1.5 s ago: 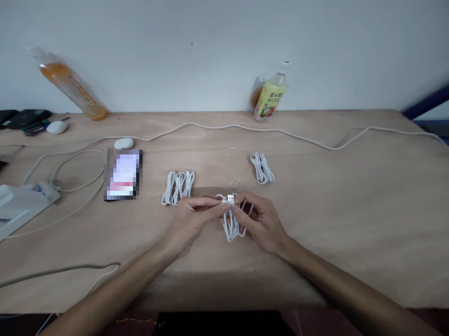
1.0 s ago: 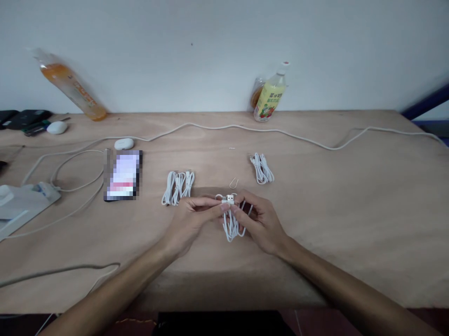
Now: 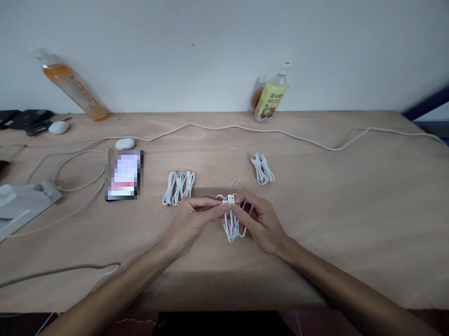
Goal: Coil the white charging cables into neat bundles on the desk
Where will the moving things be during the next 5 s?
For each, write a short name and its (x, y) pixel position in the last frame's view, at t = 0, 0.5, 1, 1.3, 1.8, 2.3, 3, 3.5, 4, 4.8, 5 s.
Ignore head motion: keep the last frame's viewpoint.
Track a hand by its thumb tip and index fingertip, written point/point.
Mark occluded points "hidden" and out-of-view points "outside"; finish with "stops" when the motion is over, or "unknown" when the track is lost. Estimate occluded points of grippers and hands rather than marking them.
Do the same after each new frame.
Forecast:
right hand: (229, 205)/(234, 215) (229, 205)/(234, 215) (228, 206)/(235, 215) (228, 204)/(235, 215) (228, 206)/(234, 215) (229, 205)/(234, 214) (229, 206)/(236, 216) (230, 206)/(235, 215) (230, 206)/(235, 215) (230, 205)/(234, 209) (234, 201)/(235, 193)

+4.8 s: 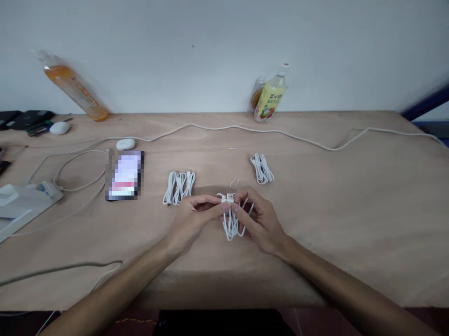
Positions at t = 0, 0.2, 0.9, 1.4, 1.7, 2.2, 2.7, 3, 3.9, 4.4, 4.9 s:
white USB charging cable: (232, 217) (232, 213) (236, 217) (237, 211) (237, 212) (234, 227) (221, 236) (211, 230) (207, 215) (225, 227) (227, 241)
left hand: (233, 205)/(229, 203) (233, 203)/(227, 201) (239, 214)/(233, 214) (237, 215)/(235, 214) (240, 221)/(237, 203) (255, 251)/(254, 220) (259, 247)/(250, 261) (237, 207)/(245, 247) (224, 197)/(224, 230) (250, 241)/(217, 244) (229, 234)/(230, 253)
right hand: (230, 205)/(234, 209) (234, 201)/(235, 192) (229, 210)/(213, 200) (213, 234)/(214, 212) (218, 225)/(228, 232) (214, 252)/(219, 249) (212, 312)/(228, 268) (210, 243)/(204, 251) (215, 229)/(224, 241) (236, 218)/(234, 208) (226, 227)/(239, 242)

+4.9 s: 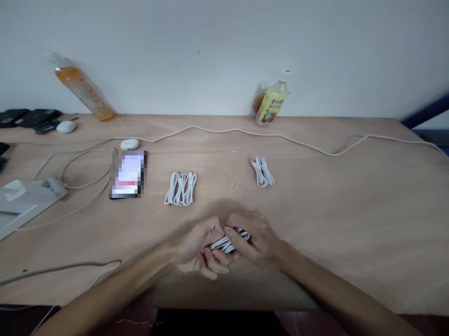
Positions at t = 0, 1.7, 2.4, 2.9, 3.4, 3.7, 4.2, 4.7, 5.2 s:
white USB charging cable: (227, 243) (239, 223) (235, 223) (239, 225) (237, 226) (238, 226) (234, 228) (236, 224) (234, 221)
left hand: (229, 236)/(229, 255) (237, 230)/(239, 230) (240, 227)/(244, 233) (239, 218)/(234, 240) (242, 216)/(234, 239) (242, 215)/(235, 230) (243, 215)/(230, 232) (231, 221)/(233, 233) (238, 226)/(231, 233)
right hand: (226, 229)/(238, 244) (239, 208)/(249, 229) (237, 208)/(248, 228) (241, 207)/(248, 231) (241, 209)/(247, 233) (239, 208)/(244, 230) (235, 211)/(239, 229) (239, 206)/(243, 230) (237, 204)/(244, 229)

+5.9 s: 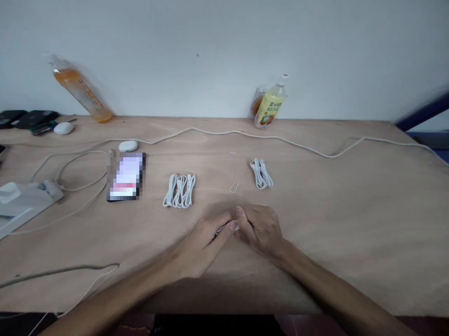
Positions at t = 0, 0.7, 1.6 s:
white USB charging cable: (234, 227) (231, 239) (231, 232)
left hand: (237, 221)/(240, 239) (247, 228)/(240, 248) (241, 216)/(236, 239)
right hand: (238, 207)/(240, 231) (240, 221)/(242, 238) (233, 209)/(239, 233)

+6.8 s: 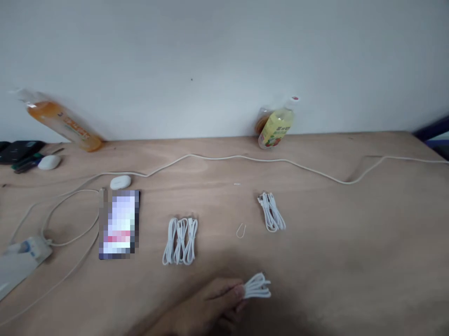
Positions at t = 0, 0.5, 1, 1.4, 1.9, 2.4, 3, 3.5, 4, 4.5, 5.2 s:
white USB charging cable: (250, 289) (248, 282) (229, 255) (218, 242) (218, 244) (219, 248) (222, 249) (227, 254) (230, 260) (230, 256) (229, 260)
white twist tie: (241, 231) (241, 231) (241, 231) (239, 232) (235, 233) (239, 250) (229, 252) (230, 258) (227, 253) stops
left hand: (250, 285)/(240, 306) (250, 286)/(239, 301) (231, 264)/(223, 270) (220, 250)/(217, 260) (225, 251)/(217, 259) (226, 253)/(219, 266) (229, 256)/(220, 267) (230, 259)/(222, 274) (236, 265)/(228, 280) (233, 258)/(225, 278) (235, 258)/(225, 280)

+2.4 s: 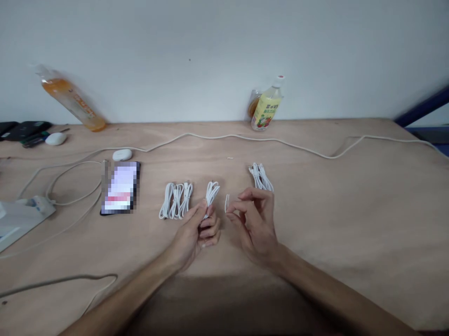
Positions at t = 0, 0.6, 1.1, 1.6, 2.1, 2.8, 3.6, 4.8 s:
white USB charging cable: (210, 200) (212, 200) (216, 203) (219, 208) (219, 209) (218, 212) stops
white twist tie: (227, 203) (218, 207) (220, 211) (217, 206) (216, 207) (216, 209) (215, 209) hidden
left hand: (215, 199)/(210, 219) (218, 202)/(211, 219) (218, 203)/(212, 224) (223, 209)/(217, 229) (222, 208)/(214, 230) (223, 207)/(215, 230) (224, 207)/(214, 231) (217, 210)/(203, 236)
right hand: (233, 210)/(227, 213) (230, 211)/(224, 215) (228, 213)/(222, 217) (226, 211)/(223, 216) (225, 212)/(222, 215) (226, 213)/(222, 216) (228, 212)/(221, 216) (218, 218)/(216, 221)

